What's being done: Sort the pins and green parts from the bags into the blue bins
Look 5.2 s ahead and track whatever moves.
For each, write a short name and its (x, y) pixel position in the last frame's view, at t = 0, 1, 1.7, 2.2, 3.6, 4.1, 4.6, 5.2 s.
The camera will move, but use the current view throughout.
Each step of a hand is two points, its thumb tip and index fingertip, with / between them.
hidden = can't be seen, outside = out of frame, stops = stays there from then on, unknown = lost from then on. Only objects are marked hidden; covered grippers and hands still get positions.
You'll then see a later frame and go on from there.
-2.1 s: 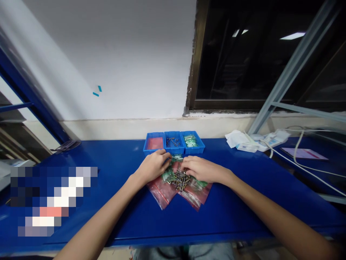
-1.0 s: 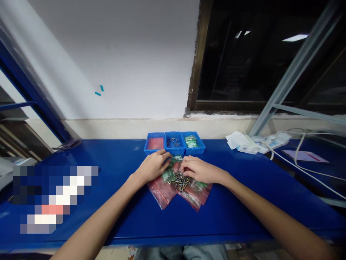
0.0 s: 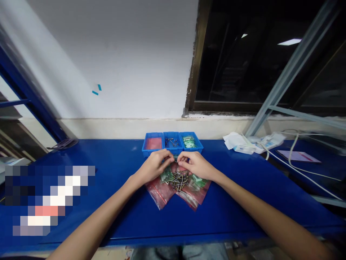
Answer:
right hand: (180, 163)/(178, 165) (178, 156)/(180, 159) (176, 159)/(180, 169) (178, 160)/(174, 159) (183, 169)/(180, 170) (183, 174)/(182, 174) (182, 171)/(180, 175) (182, 172)/(180, 177)

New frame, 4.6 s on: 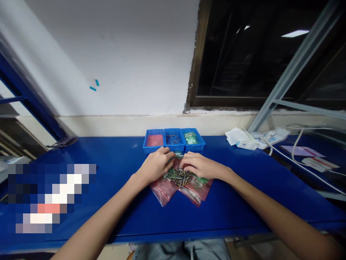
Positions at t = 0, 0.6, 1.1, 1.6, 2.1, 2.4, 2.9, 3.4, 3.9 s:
left hand: (174, 159)/(174, 159) (176, 159)/(173, 160) (175, 158)/(173, 158) (176, 154)/(174, 157) (178, 155)/(178, 158) (181, 162)/(181, 160) (178, 155)/(179, 155) (177, 158)/(182, 154) (179, 156)/(177, 153)
right hand: (184, 168)/(182, 172) (184, 168)/(182, 174) (184, 166)/(178, 168) (184, 155)/(176, 156) (181, 158)/(178, 150) (182, 156)/(180, 150) (179, 159)/(179, 154) (181, 155)/(181, 152) (183, 155)/(181, 158)

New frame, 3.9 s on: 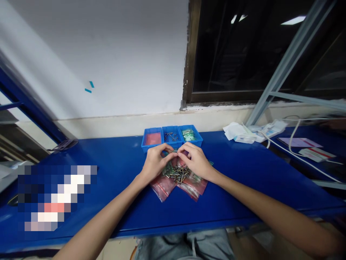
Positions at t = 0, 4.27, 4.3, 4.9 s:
left hand: (176, 153)/(175, 151) (161, 147)/(163, 146) (161, 148)/(164, 146) (166, 147)/(167, 148)
right hand: (180, 152)/(178, 155) (200, 179)/(197, 182) (200, 179)/(197, 182) (190, 160)/(189, 164)

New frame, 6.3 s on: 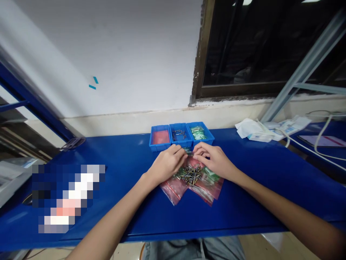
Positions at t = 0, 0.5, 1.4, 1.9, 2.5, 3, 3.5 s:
metal pin: (190, 155) (192, 154) (191, 153) (188, 151) (193, 152) (189, 147) (181, 131)
left hand: (186, 156)/(184, 159) (190, 161)/(189, 160) (190, 155)/(189, 157) (188, 154)/(188, 149) (187, 158)/(192, 153) (188, 146)/(188, 146) (178, 134)/(181, 127)
right hand: (195, 156)/(194, 155) (192, 158)/(196, 154) (193, 154)/(193, 158) (194, 154)/(188, 147) (192, 158)/(194, 162) (192, 150)/(188, 148) (187, 130)/(185, 131)

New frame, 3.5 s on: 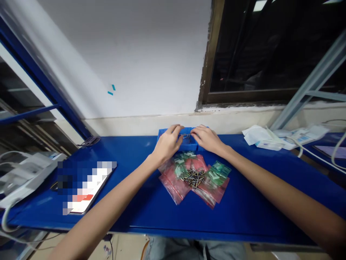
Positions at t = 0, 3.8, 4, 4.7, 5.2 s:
right hand: (192, 134)/(189, 134) (206, 153)/(199, 150) (203, 157)/(197, 156) (197, 162)/(195, 163) (192, 157)/(189, 157)

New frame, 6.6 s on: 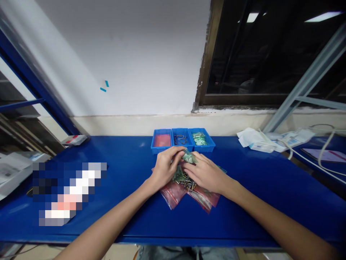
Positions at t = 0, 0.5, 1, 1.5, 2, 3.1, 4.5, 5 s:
small clear bag of green parts: (187, 157) (189, 156) (186, 155) (186, 156) (189, 150) (189, 152) (188, 155) (188, 155)
left hand: (184, 153)/(187, 150) (185, 153)/(187, 152) (181, 151)/(184, 147) (183, 149)/(186, 150) (188, 165)/(188, 159) (185, 155)/(190, 149) (185, 165)/(188, 160) (181, 160)/(185, 155)
right hand: (188, 170)/(186, 171) (194, 169)/(191, 168) (192, 168)/(192, 169) (196, 161)/(188, 156) (195, 154)/(195, 156) (196, 152)/(194, 152) (193, 160)/(191, 160) (198, 155)/(195, 156)

